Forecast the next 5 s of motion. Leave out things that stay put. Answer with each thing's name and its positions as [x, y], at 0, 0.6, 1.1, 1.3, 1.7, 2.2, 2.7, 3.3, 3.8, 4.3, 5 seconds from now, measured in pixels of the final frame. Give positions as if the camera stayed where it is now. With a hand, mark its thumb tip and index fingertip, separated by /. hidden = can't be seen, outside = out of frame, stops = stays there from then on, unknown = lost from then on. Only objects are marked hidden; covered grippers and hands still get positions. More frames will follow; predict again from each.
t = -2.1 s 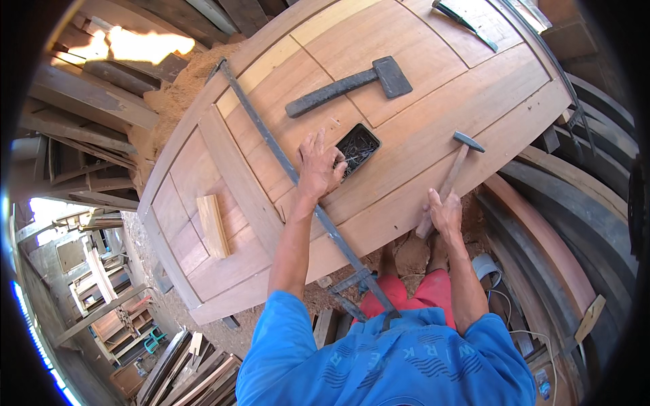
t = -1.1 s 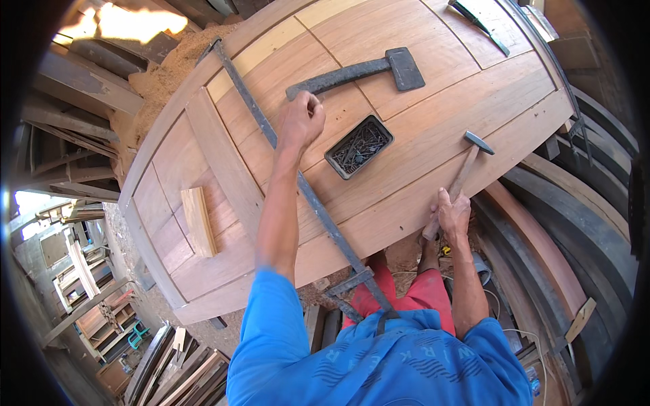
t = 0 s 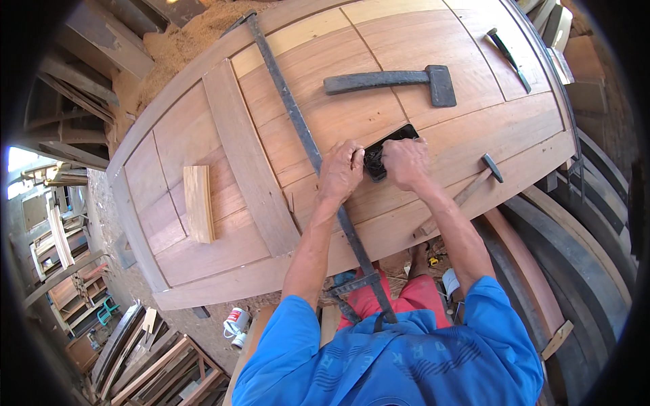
small hammer with wooden handle: [469, 191] [469, 191] [469, 191] [469, 191] [469, 191] [498, 225] [466, 249] [422, 261] [427, 259] [533, 245] [507, 212]
small metal nail: hidden [407, 144] [399, 165] [406, 173] [405, 187] hidden hidden hidden hidden hidden hidden
left hand: [361, 151]/[358, 150] [361, 150]/[357, 148] [400, 170]/[397, 155] [406, 177]/[404, 169] [404, 181]/[404, 172] [429, 192]/[429, 186] [438, 217]/[440, 214] [430, 217]/[438, 218] [434, 223]/[438, 223] [444, 210]/[444, 208] [455, 214]/[457, 210]
right hand: [391, 157]/[391, 157] [415, 143]/[422, 149] [409, 156]/[417, 168] [423, 163]/[425, 172] [453, 184]/[483, 172] [477, 219]/[481, 211] [450, 248]/[449, 243] [415, 259]/[414, 256] [421, 259]/[420, 255] [505, 254]/[513, 242] [494, 226]/[506, 204]

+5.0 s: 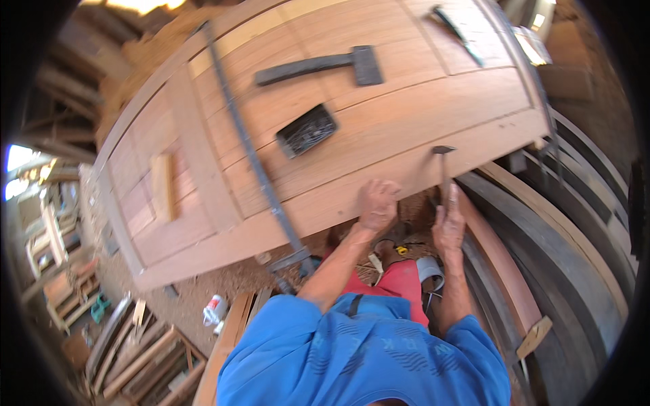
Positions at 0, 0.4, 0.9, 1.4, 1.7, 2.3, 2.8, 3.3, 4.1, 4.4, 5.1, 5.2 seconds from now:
small hammer with wooden handle: [445, 188] [478, 176] [502, 184] [494, 179] [481, 175] [472, 170] [479, 169] [482, 175] [473, 169] [481, 182] [480, 200] [466, 175]
left hand: [396, 193]/[396, 190] [405, 159]/[403, 155] [417, 145]/[414, 142] [420, 147]/[417, 145] [421, 148]/[419, 145] [419, 150]/[418, 146] [422, 151]/[422, 146] [423, 148]/[420, 145] [415, 168]/[412, 148] [415, 165]/[411, 147] [414, 160]/[413, 155] [415, 157]/[414, 152]
right hand: [443, 207]/[456, 183] [460, 196]/[475, 176] [478, 203]/[488, 185] [472, 203]/[483, 183] [464, 204]/[473, 178] [462, 200]/[465, 174] [465, 203]/[473, 174] [464, 200]/[472, 174] [464, 199]/[472, 170] [467, 202]/[476, 177] [467, 199]/[478, 178] [465, 193]/[472, 169]

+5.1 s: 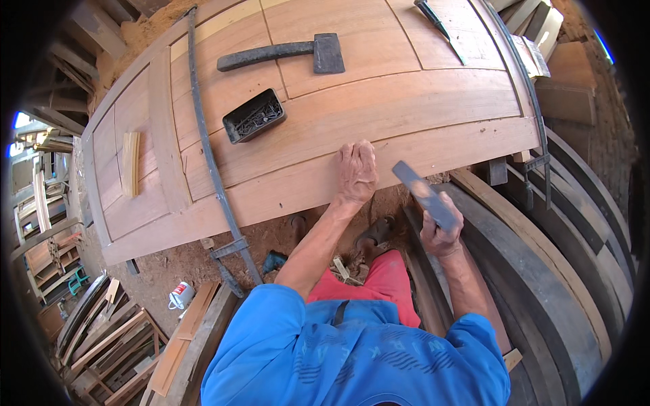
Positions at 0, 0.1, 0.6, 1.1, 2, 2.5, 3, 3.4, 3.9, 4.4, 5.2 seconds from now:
small hammer with wooden handle: [427, 200] [416, 170] [446, 178] [419, 173] [465, 145] [464, 152] [473, 166] [470, 158] [468, 147] [469, 143] [466, 142]
left hand: [372, 158]/[371, 151] [373, 154]/[372, 148] [370, 159]/[369, 152] [370, 155]/[370, 147] [370, 172]/[370, 154] [308, 16]/[294, 4] [307, 7]/outside [298, 7]/outside [245, 123]/[244, 121] [267, 123]/[267, 121] [270, 126]/[266, 126]
right hand: [426, 204]/[439, 180] [427, 198]/[436, 171] [432, 197]/[446, 171] [428, 203]/[436, 176] [443, 151]/[449, 164] [447, 165]/[452, 177] [451, 176]/[454, 186] [450, 168]/[451, 180] [447, 155]/[450, 170] [446, 152]/[449, 165] [444, 149]/[447, 163]

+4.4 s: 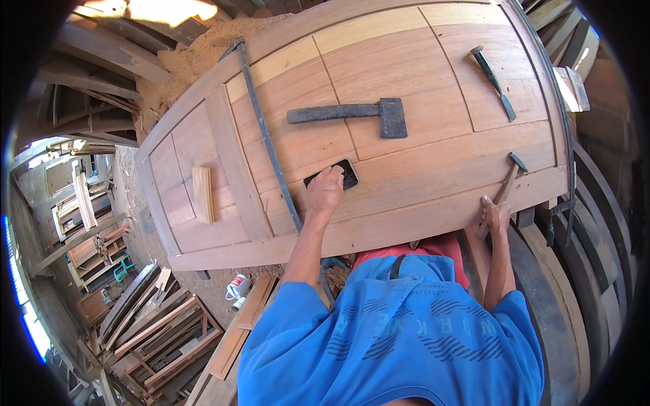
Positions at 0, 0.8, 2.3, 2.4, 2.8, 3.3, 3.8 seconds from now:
small hammer with wooden handle: [505, 190] [503, 189] [517, 203] [522, 204] [529, 202] [536, 223] [541, 218]
small metal nail: hidden hidden [400, 179] [412, 179] [482, 182] [526, 165] [527, 164]
left hand: [339, 176]/[338, 173] [340, 175]/[336, 175] [394, 173]/[396, 167] [413, 178]/[413, 170] [483, 182]/[482, 182] [525, 164]/[526, 156] [526, 164]/[527, 155]
right hand: [484, 196]/[486, 207] [483, 194]/[484, 206] [503, 213]/[507, 213] [508, 215]/[514, 215] [520, 218]/[529, 213] [526, 237]/[528, 229] [532, 232]/[535, 224]

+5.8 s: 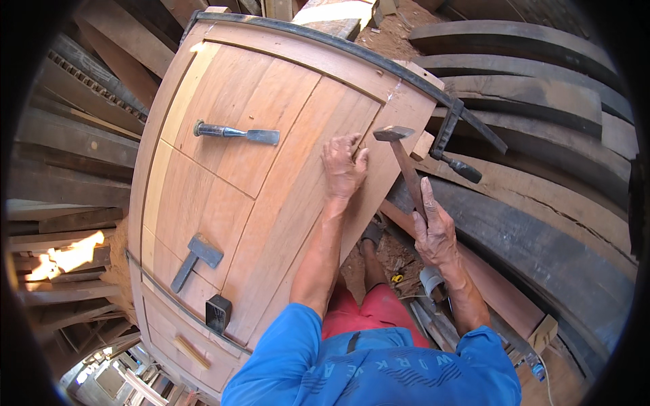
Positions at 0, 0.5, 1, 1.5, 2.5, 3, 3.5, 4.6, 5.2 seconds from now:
small hammer with wooden handle: [410, 178] [394, 169] [399, 171] [390, 174] [395, 174] [396, 175] [383, 169] [388, 148] [393, 151]
left hand: [364, 150]/[357, 137] [365, 145]/[360, 144] [369, 169]/[355, 152] [370, 187]/[352, 167] [371, 187]/[355, 169] [372, 188]/[357, 170] [307, 236]/[295, 224] [291, 296]/[285, 290] [227, 309]/[224, 305]
right hand: [417, 213]/[425, 177] [416, 205]/[409, 172] [419, 206]/[416, 172] [417, 205]/[413, 171] [417, 203]/[419, 171] [415, 202]/[412, 171] [386, 177]/[391, 169] [390, 159]/[413, 155] [393, 156]/[416, 152]

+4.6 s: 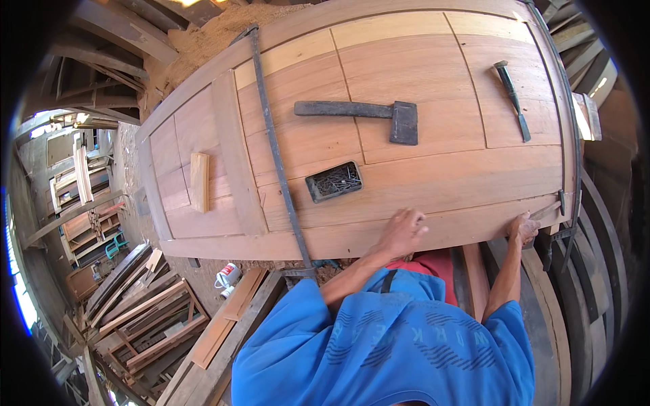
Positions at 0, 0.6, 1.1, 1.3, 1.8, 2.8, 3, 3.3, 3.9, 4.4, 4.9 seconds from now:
small bunch of metal nails: hidden hidden hidden hidden hidden hidden hidden hidden [335, 183] [331, 186] [341, 195]
left hand: [421, 228]/[417, 217] [338, 181]/[339, 175] [339, 181]/[338, 177] [339, 183]/[338, 174] [347, 181]/[347, 180] [330, 186]/[327, 182] [343, 180]/[340, 180] [344, 183]/[341, 183] [341, 185]/[337, 186] [329, 181]/[329, 183] [334, 191]/[334, 191]
right hand: [528, 211]/[534, 223] [529, 212]/[535, 223] [529, 212]/[535, 224] [528, 212]/[535, 224] [530, 210]/[536, 224] [528, 210]/[535, 225] [528, 210]/[535, 223] [528, 210]/[534, 225] [530, 209]/[536, 222] [491, 189]/[496, 183] [348, 198]/[345, 197]

